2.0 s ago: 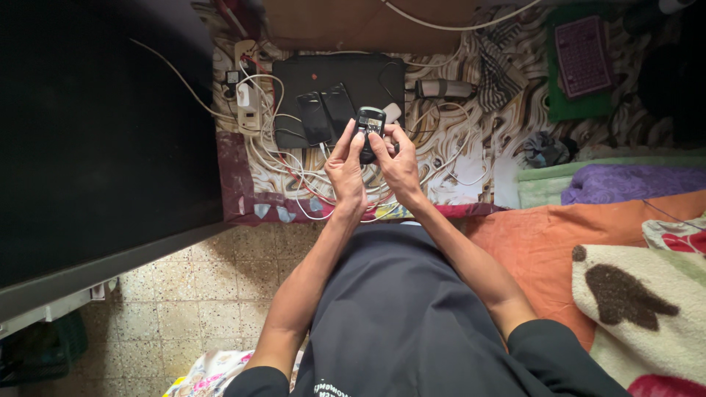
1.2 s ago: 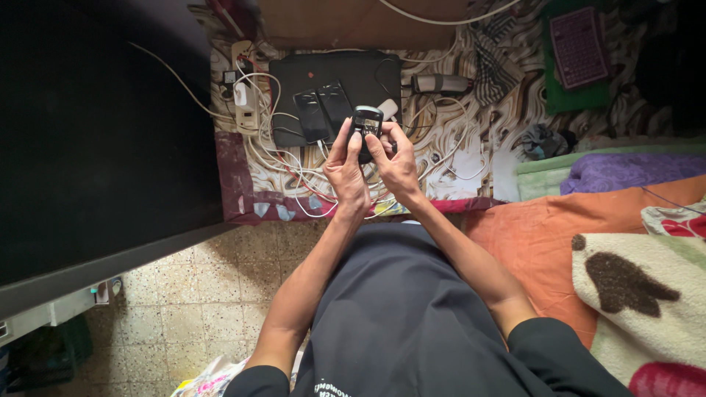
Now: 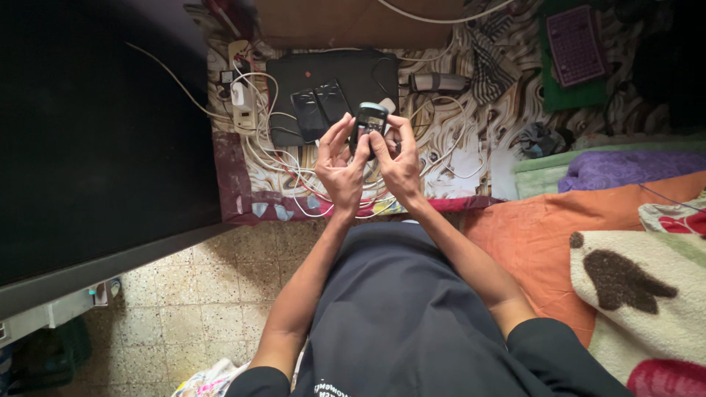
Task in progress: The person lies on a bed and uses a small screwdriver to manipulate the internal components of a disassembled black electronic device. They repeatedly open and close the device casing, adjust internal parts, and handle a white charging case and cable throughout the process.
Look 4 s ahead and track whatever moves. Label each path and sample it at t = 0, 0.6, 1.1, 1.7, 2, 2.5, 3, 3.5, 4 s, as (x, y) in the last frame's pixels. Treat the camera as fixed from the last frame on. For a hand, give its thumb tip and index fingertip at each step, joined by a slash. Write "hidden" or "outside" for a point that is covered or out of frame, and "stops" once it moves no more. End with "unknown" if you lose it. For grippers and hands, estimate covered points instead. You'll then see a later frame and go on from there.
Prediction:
black wireless mouse: (370, 129) (366, 134) (365, 134) (359, 135) (348, 133) (345, 132) (353, 135) stops
blue AA battery: (363, 132) (361, 136) (362, 137) (362, 139) (379, 131) (376, 136) (366, 139) (356, 139) hidden
left hand: (365, 139)/(344, 118) (344, 139)/(344, 132) (347, 144)/(342, 138) (340, 143)/(343, 140) (327, 140)/(331, 138) (324, 139)/(328, 132) (340, 140)/(333, 133) (347, 144)/(339, 134) (349, 144)/(339, 132)
right hand: (371, 135)/(380, 120) (373, 133)/(386, 104) (357, 145)/(358, 125) (369, 140)/(370, 130) (394, 130)/(387, 119) (386, 130)/(380, 119) (375, 135)/(376, 128) (368, 146)/(363, 135) (366, 147)/(357, 133)

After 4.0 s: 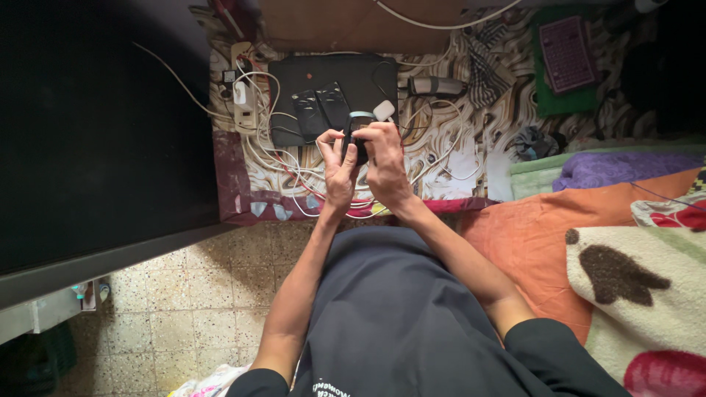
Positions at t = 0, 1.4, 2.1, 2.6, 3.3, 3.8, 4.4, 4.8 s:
small black battery cover: hidden hidden (377, 133) (353, 149) stops
left hand: (352, 145)/(341, 134) (355, 158)/(354, 117) (342, 143)/(339, 121) (346, 148)/(339, 110) (347, 147)/(340, 111) (345, 146)/(339, 113) (328, 144)/(328, 112) (315, 142)/(329, 107)
right hand: (369, 148)/(361, 134) (396, 134)/(387, 123) (381, 140)/(381, 125) (360, 152)/(359, 139) (361, 149)/(361, 137) (361, 148)/(361, 137) (356, 144)/(358, 136) (355, 145)/(358, 134)

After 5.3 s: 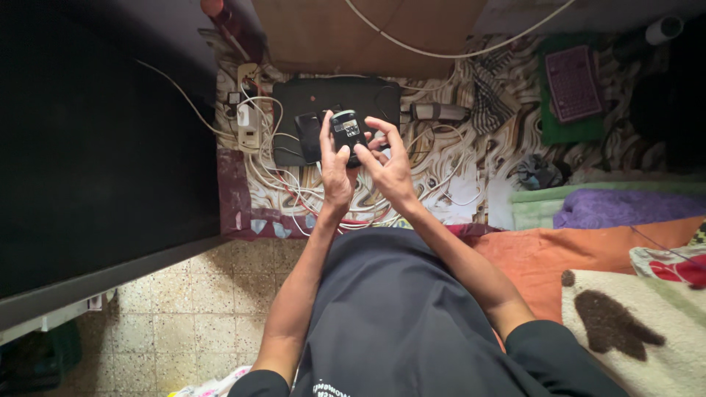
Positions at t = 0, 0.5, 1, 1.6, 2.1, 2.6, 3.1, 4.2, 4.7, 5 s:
black wireless mouse: (349, 137) (369, 146) (367, 147) (361, 154) (363, 155) (360, 160) (360, 168) (373, 163) (394, 163) (407, 164)
small black battery cover: (351, 149) (370, 159) (370, 160) (361, 165) (361, 166) (360, 172) (360, 179) hidden hidden hidden
left hand: (347, 148)/(331, 114) (363, 153)/(357, 120) (365, 151)/(357, 120) (356, 152)/(355, 128) (351, 154)/(357, 130) (355, 160)/(354, 140) (350, 170)/(350, 150) (372, 166)/(370, 142) (380, 166)/(391, 153) (380, 163)/(385, 153)
right hand: (356, 152)/(363, 125) (371, 136)/(368, 115) (376, 137)/(367, 123) (369, 143)/(362, 129) (371, 147)/(369, 127) (366, 154)/(363, 133) (365, 159)/(361, 140) (368, 163)/(375, 136) (387, 161)/(400, 140) (414, 152)/(415, 138)

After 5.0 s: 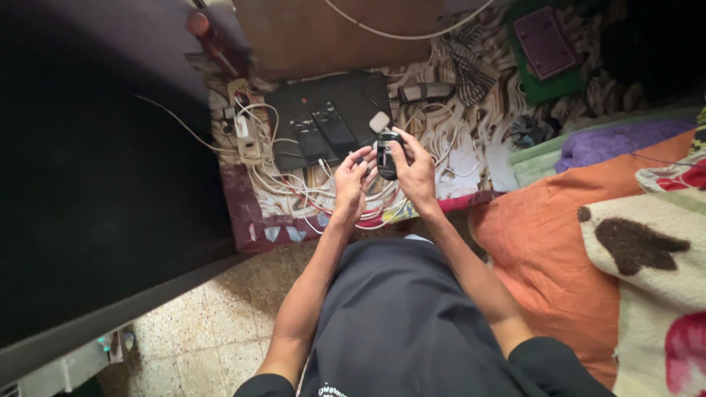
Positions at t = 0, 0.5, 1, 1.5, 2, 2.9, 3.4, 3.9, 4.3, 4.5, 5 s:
black wireless mouse: (388, 156) (384, 163) (370, 143) (347, 140) (353, 138) (359, 139) (362, 135) (362, 137) stops
blue AA battery: (384, 159) (380, 166) (364, 155) (348, 144) (355, 142) hidden hidden hidden hidden hidden hidden
left hand: (364, 161)/(368, 150) (371, 161)/(390, 153) (348, 148)/(363, 125) (328, 145)/(340, 122) (334, 141)/(347, 123) (337, 139)/(356, 115) (343, 140)/(357, 114) (345, 144)/(354, 114) (344, 146)/(357, 117) (343, 145)/(356, 118) (355, 154)/(353, 120)
right hand: (392, 143)/(392, 129) (392, 148)/(400, 128) (365, 154)/(369, 150) (360, 146)/(356, 130) (360, 151)/(353, 134) (389, 135)/(382, 134) (371, 151)/(372, 146) (371, 149)/(377, 143) (365, 153)/(364, 142) (366, 158)/(362, 147) (366, 160)/(360, 148)

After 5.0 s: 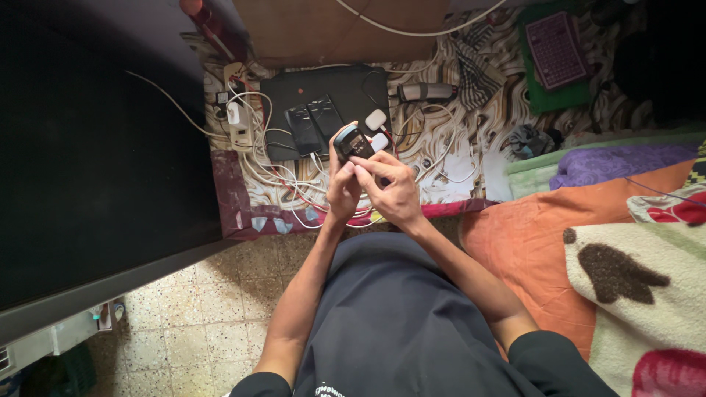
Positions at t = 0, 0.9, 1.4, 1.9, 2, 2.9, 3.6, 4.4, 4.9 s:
blue AA battery: hidden (388, 157) (368, 152) (352, 155) hidden hidden (356, 162) (343, 156) (338, 154)
left hand: (349, 164)/(351, 127) (342, 164)/(343, 126) (347, 165)/(346, 128) (349, 163)/(350, 131) (347, 161)/(349, 130) (357, 165)/(361, 135) (337, 159)/(358, 131) (328, 149)/(355, 131) (321, 147)/(343, 130)
right hand: (359, 171)/(354, 157) (375, 167)/(393, 128) (367, 159)/(372, 137) (355, 164)/(352, 146) (354, 164)/(349, 150) (361, 166)/(368, 132) (368, 162)/(368, 133) (361, 161)/(363, 148) (378, 150)/(379, 144)

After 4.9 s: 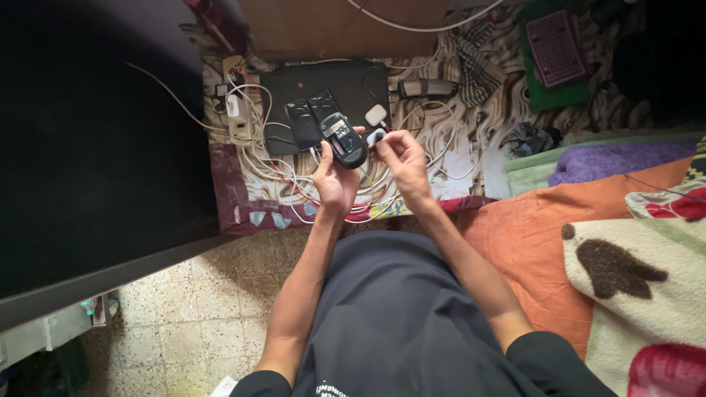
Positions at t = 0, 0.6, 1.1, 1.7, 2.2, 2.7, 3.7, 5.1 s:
small black battery cover: (378, 140) (372, 156) (368, 141) (364, 143) (354, 153) (345, 154) (352, 157) (353, 156)
left hand: (321, 140)/(343, 123) (334, 141)/(349, 125) (322, 138)/(347, 122) (318, 136)/(344, 119) (318, 139)/(343, 121) (319, 145)/(336, 125) (335, 149)/(344, 130) (324, 141)/(344, 121)
right hand: (378, 143)/(380, 138) (386, 153)/(380, 147) (374, 146)/(372, 132) (374, 140)/(368, 128) (359, 156)/(364, 149) (352, 154)/(352, 145) (351, 159)/(368, 129) (350, 170)/(359, 129)

